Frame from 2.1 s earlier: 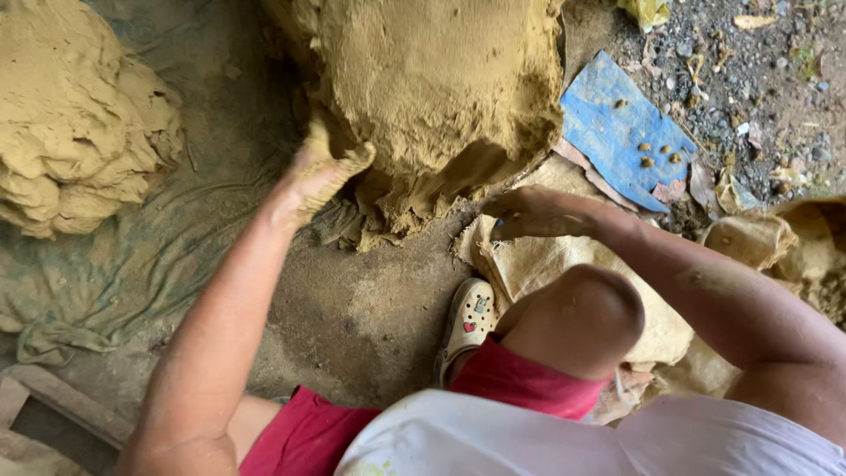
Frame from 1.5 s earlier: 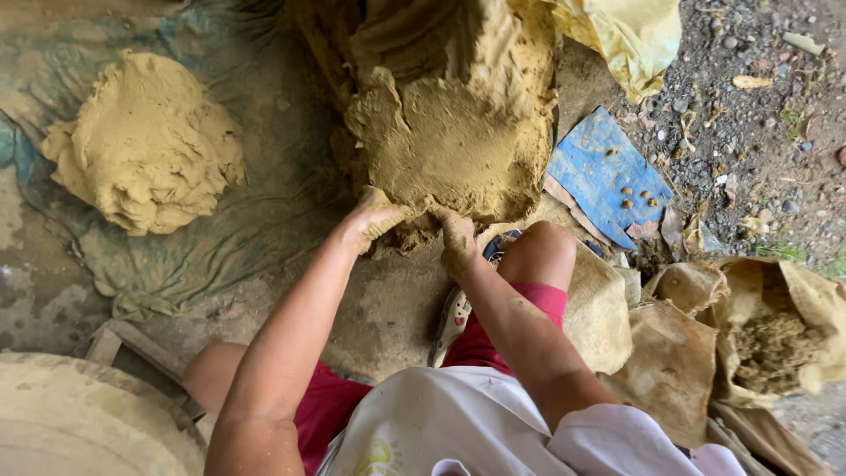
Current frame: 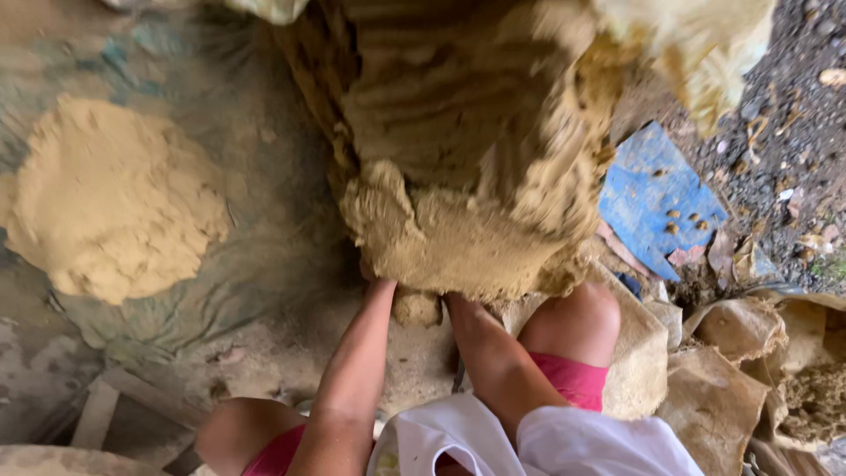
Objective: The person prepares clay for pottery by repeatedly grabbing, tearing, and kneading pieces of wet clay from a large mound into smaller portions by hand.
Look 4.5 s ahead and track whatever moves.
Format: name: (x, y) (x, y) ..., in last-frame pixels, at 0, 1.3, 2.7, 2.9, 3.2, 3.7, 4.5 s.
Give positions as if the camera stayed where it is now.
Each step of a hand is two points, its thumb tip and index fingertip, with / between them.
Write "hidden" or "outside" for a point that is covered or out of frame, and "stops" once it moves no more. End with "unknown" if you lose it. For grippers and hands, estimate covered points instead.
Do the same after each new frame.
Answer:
lump of wet clay: (418, 304) (403, 292) (472, 249) (427, 204) (404, 178) stops
left hand: (411, 235)/(385, 227) (389, 303)/(378, 292) (460, 410)/(389, 425) (456, 340)/(424, 314) (396, 316)/(381, 306) (402, 277)/(398, 250) (405, 283)/(406, 259)
right hand: (425, 241)/(427, 243) (411, 292)/(447, 272) unknown

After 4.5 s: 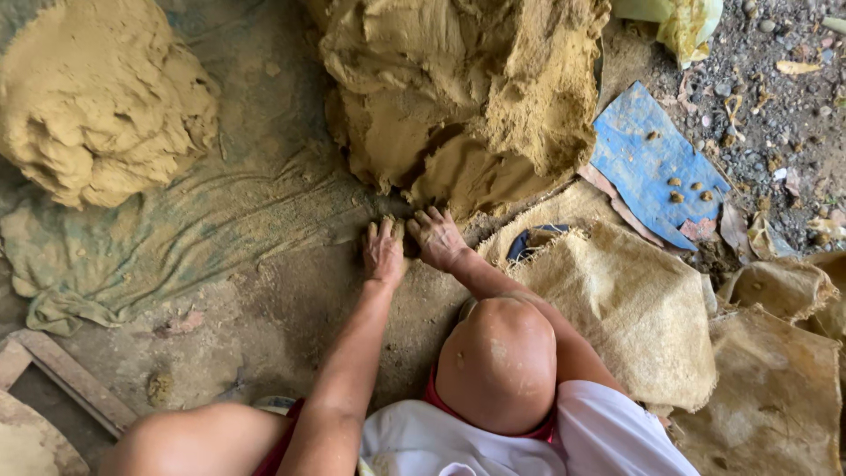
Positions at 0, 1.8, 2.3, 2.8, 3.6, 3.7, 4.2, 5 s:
lump of wet clay: (403, 42) (512, 4) (443, 5) (414, 23) (444, 35) (442, 30) (439, 39) (403, 45)
left hand: (397, 255)/(398, 224) (566, 140)/(585, 74) (412, 18)/outside (395, 44)/outside (433, 68)/outside (409, 40)/outside (446, 121)/(355, 29) (367, 77)/(329, 29)
right hand: (419, 248)/(411, 223) (642, 123)/(684, 40) (600, 44)/outside (489, 79)/outside outside outside (520, 6)/outside (436, 92)/outside

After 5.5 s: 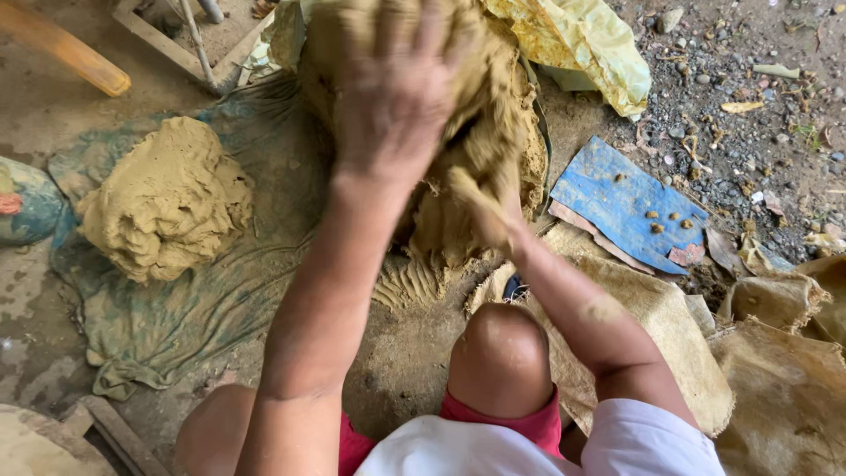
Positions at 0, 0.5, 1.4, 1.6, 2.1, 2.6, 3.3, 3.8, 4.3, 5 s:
lump of wet clay: (443, 86) (405, 97) (420, 137) (434, 143) (426, 78) (428, 142) (424, 82) (420, 119) (413, 80) (410, 87)
left hand: (421, 71)/(441, 19) (365, 107)/(329, 52) (387, 169)/(361, 87) (420, 193)/(383, 109) (396, 96)/(369, 59) (431, 207)/(394, 92) (400, 127)/(375, 42) (432, 160)/(399, 75) (403, 123)/(370, 38) (376, 90)/(368, 42)
right hand: (466, 171)/(507, 126) (450, 144)/(453, 33) (465, 192)/(480, 92) (432, 195)/(469, 97) (480, 75)/(476, 54) (433, 202)/(461, 95) (448, 116)/(455, 51) (433, 149)/(443, 80) (449, 122)/(446, 45) (455, 88)/(444, 64)

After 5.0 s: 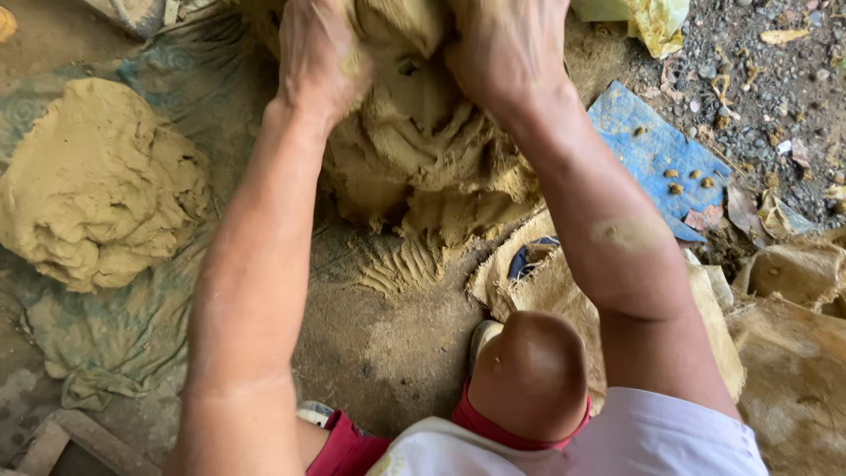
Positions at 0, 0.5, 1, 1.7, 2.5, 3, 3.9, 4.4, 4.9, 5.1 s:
lump of wet clay: (407, 40) (403, 74) (382, 37) (418, 68) (436, 64) (426, 72) (404, 23) (429, 114) (407, 36) (469, 140)
left hand: (359, 38)/outside (442, 149)/(299, 82) (374, 70)/(309, 30) (437, 110)/(488, 13) (421, 105)/(364, 31) (387, 140)/(340, 23) (367, 74)/outside (369, 123)/(405, 68) (370, 80)/outside (432, 164)/(389, 40)
right hand: (473, 47)/(458, 10) (469, 37)/outside unknown

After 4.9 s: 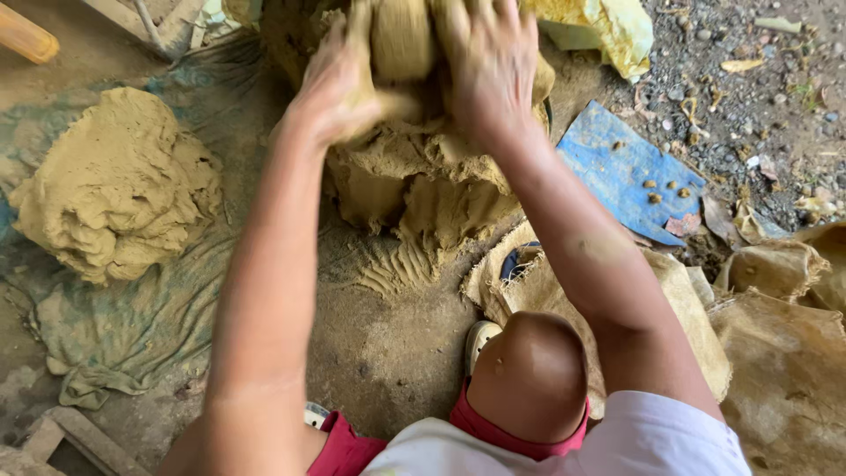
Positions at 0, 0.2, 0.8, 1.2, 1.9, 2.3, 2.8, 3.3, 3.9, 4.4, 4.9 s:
lump of wet clay: (407, 46) (459, 125) (443, 49) (446, 111) (442, 41) (418, 71) (422, 163) (406, 67) (434, 120) (424, 57) (433, 46)
left hand: (375, 86)/outside (428, 149)/(392, 47) (403, 62)/(377, 7) (435, 114)/(407, 56) (430, 42)/outside (438, 133)/(338, 68) (382, 150)/(337, 137) (480, 32)/outside (434, 210)/(378, 120) (360, 54)/(354, 17) (360, 61)/outside
right hand: (467, 60)/(453, 1) (480, 203)/(480, 144) unknown

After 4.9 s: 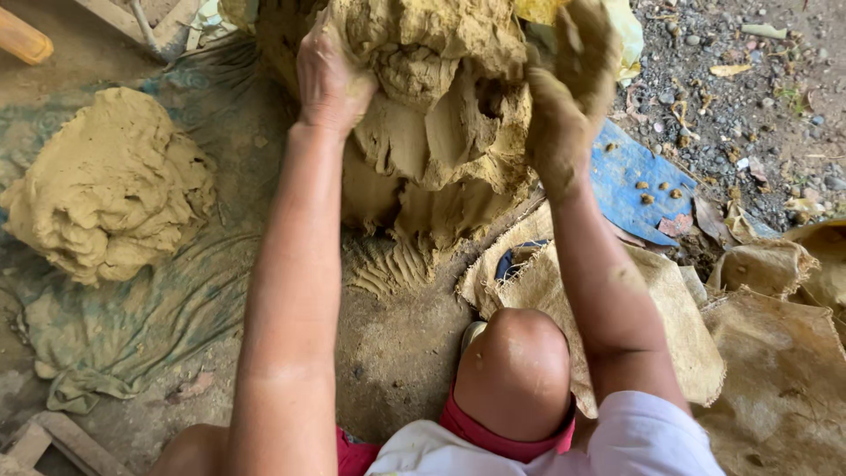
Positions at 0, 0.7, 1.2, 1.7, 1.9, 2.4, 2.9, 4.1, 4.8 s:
lump of wet clay: (426, 42) (422, 25) (420, 28) (420, 31) (422, 33) stops
left hand: (354, 57)/outside (382, 30)/(351, 4) (377, 45)/(346, 30) (381, 43)/(352, 15) (382, 46)/(353, 16) (386, 47)/(350, 14) (383, 50)/(350, 17) stops
right hand: (526, 80)/(587, 14) (432, 173)/(443, 122) (427, 207)/(441, 150) (406, 177)/(418, 112) (409, 207)/(417, 138) (378, 162)/(408, 107) (400, 196)/(407, 134) (454, 134)/(440, 139) (414, 149)/(415, 125)

